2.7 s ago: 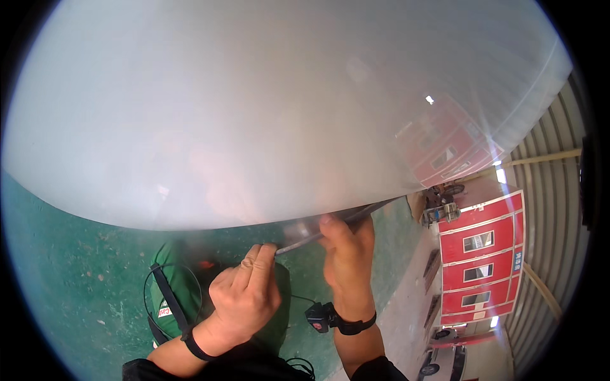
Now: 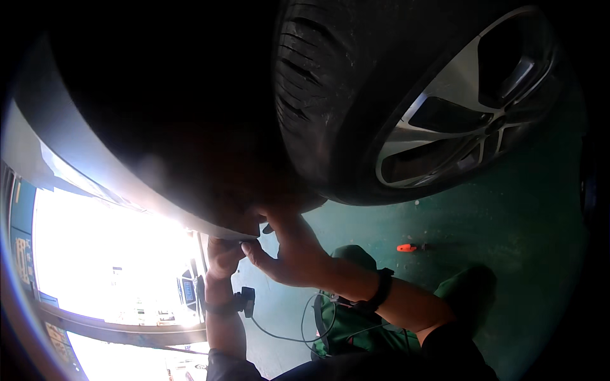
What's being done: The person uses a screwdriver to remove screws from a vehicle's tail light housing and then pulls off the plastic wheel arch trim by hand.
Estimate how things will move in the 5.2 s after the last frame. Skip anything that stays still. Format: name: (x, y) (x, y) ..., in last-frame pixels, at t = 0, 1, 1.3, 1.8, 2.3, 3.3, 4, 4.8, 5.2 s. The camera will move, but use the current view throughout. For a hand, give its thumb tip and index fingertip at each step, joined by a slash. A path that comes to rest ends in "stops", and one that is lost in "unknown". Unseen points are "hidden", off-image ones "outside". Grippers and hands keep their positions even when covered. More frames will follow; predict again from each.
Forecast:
black plastic wheel arch trim: (157, 198) (209, 188) (220, 186) (194, 194) (183, 207) (263, 86) (368, 93) (468, 86) (468, 86)
left hand: (239, 248)/(243, 225) (226, 249)/(252, 235) (222, 247)/(249, 234) (221, 245)/(250, 234) (220, 247)/(253, 238) (251, 242)/(274, 233) (304, 213)/(295, 212) (319, 219)/(315, 229) (287, 258)/(307, 264)
right hand: (249, 248)/(252, 217) (258, 267)/(250, 230) (262, 271)/(251, 224) (259, 270)/(249, 227) (260, 267)/(252, 237) (282, 248)/(277, 213) (414, 240)/(416, 230) (414, 243)/(415, 239) (408, 243)/(410, 238)

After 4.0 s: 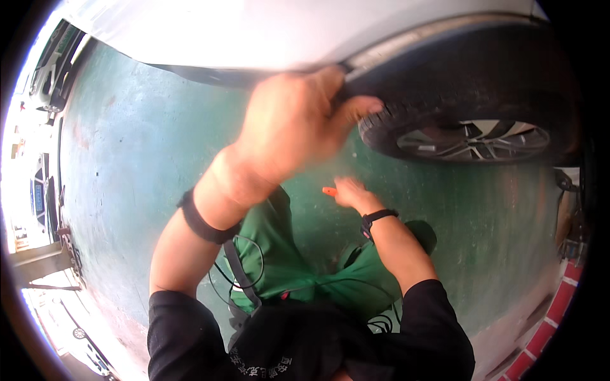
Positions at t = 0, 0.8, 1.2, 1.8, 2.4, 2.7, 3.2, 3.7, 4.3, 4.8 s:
black plastic wheel arch trim: (434, 52) (507, 118) (507, 118) (507, 118) (507, 118) (507, 118) hidden hidden hidden hidden
long orange-handled screwdriver: (331, 191) (314, 190) (307, 189) (237, 207) hidden hidden hidden hidden hidden hidden
left hand: (368, 107)/(333, 99) (360, 125)/(323, 136) (225, 168)/(243, 184) (238, 273)/(268, 287) unknown
right hand: (335, 190)/(337, 181) (316, 194)/(316, 190) (313, 191)/(314, 187) (243, 215)/(247, 196) unknown

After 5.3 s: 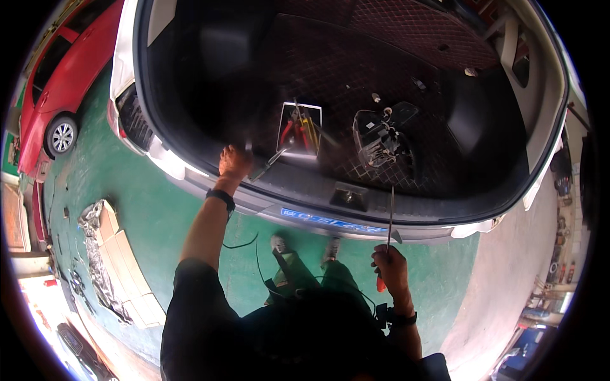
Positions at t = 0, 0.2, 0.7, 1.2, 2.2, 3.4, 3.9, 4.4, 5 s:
long orange-handled screwdriver: (388, 250) (384, 268) (350, 230) (305, 127) (305, 146) (410, 302) (424, 324) (477, 313) (503, 268)
flat metal pry tool: hidden hidden (244, 146) (194, 280) (193, 290) (341, 233) (456, 315) (491, 313) (517, 268)
red and black handled screwdriver: hidden hidden hidden hidden (303, 135) (434, 286) (434, 322) (473, 315) (504, 270)
left hand: (248, 154)/(233, 148) (257, 147)/(243, 139) (245, 159)/(244, 165) (199, 284)/(204, 293) (196, 296)/(202, 304) (325, 248)/(315, 258) (449, 320)/(444, 319) (486, 313)/(488, 311) (513, 269)/(513, 268)
right hand: (378, 256)/(376, 251) (377, 270)/(377, 265) (338, 229)/(344, 235) (299, 139)/(309, 130) (301, 139)/(305, 138) (436, 278)/(431, 278) (443, 321)/(445, 313) (483, 315)/(484, 307) (514, 263)/(511, 257)

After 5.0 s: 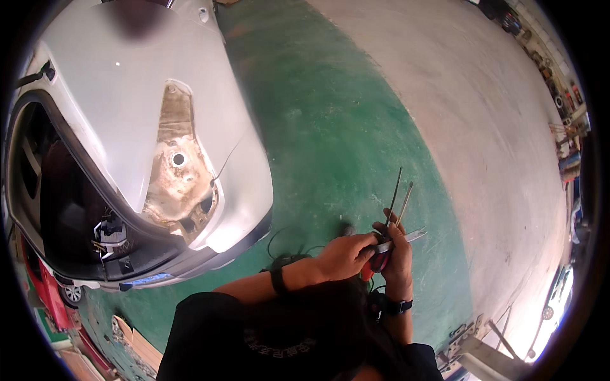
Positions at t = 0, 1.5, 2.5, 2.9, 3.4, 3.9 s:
black plastic wheel arch trim: hidden hidden (238, 119) (235, 121) (240, 113) (244, 105)
long orange-handled screwdriver: (380, 240) (334, 123) (299, 126) (297, 126) (294, 127) (289, 128)
flat metal pry tool: (396, 242) (310, 104) (283, 128) (276, 135) (279, 135) (274, 98)
red and black handled screwdriver: (389, 240) (321, 119) (303, 124) (299, 125) (294, 128) (285, 133)
left hand: (374, 253)/(378, 247) (298, 157)/(291, 155) (272, 147)/(268, 156) (261, 143)/(264, 152) (265, 134)/(264, 143) (266, 134)/(266, 139)
right hand: (394, 227)/(388, 213) (307, 113)/(308, 115) (285, 130)/(287, 132) (289, 132)/(287, 133) (285, 128)/(284, 126) (273, 102)/(274, 106)

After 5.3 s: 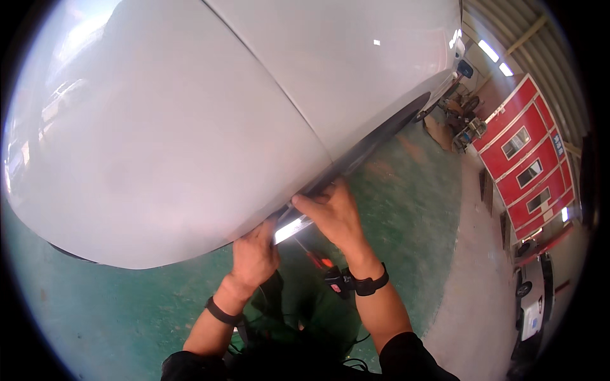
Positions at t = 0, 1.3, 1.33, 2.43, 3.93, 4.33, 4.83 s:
black plastic wheel arch trim: (357, 157) (346, 171) (347, 170) (354, 159) (351, 164) (353, 160) (357, 156)
flat metal pry tool: (291, 230) (301, 217) (304, 216) (280, 240) (331, 179) (326, 179) (266, 252)
left hand: (266, 240)/(276, 217) (279, 252)/(286, 236) (281, 248)/(288, 231) (342, 187)/(325, 204) (320, 211)/(320, 209) (309, 213)/(312, 206) (322, 198)/(318, 206)
right hand: (297, 198)/(318, 181) (300, 203)/(302, 195) (300, 203)/(302, 195) (296, 225)/(319, 203) (286, 204)/(310, 189) (284, 213)/(299, 186) (288, 223)/(305, 193)

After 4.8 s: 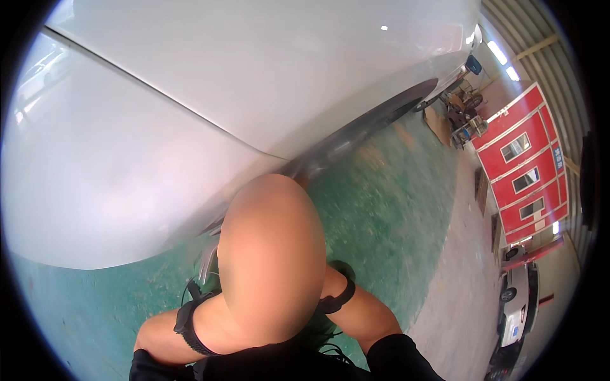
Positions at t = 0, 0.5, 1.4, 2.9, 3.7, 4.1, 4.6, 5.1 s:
flat metal pry tool: (209, 262) (296, 176) (294, 176) (275, 192) (303, 161) (301, 162) (294, 169) (224, 245)
left hand: (282, 199)/(273, 212) (279, 213)/(275, 216) (282, 217)/(276, 211) (241, 238)/(252, 225) (289, 203)/(279, 212) (268, 230)/(268, 209) (263, 224)/(253, 209) (271, 213)/(269, 203)
right hand: (244, 224)/(268, 189) (262, 225)/(274, 201) (283, 193)/(261, 202) (245, 198)/(260, 181) (241, 207)/(249, 199) (236, 202)/(266, 182) (228, 204)/(242, 185) (235, 229)/(242, 205)

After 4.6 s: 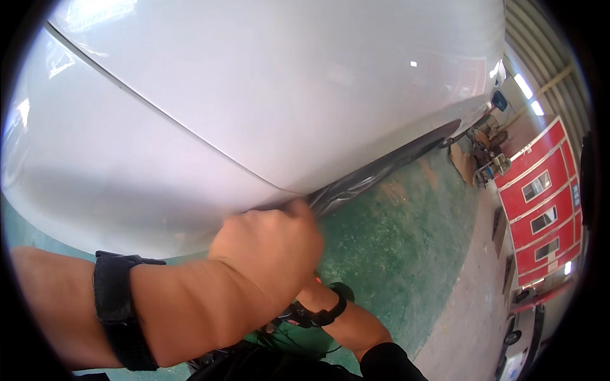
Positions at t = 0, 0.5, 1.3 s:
black plastic wheel arch trim: (362, 179) (368, 181) (351, 194)
flat metal pry tool: (317, 201) (242, 259) (289, 250)
left hand: (281, 246)/(275, 232) (291, 237)/(290, 229) (255, 271)/(260, 257)
right hand: (252, 223)/(268, 208) (255, 247)/(264, 227) (274, 234)/(283, 218)

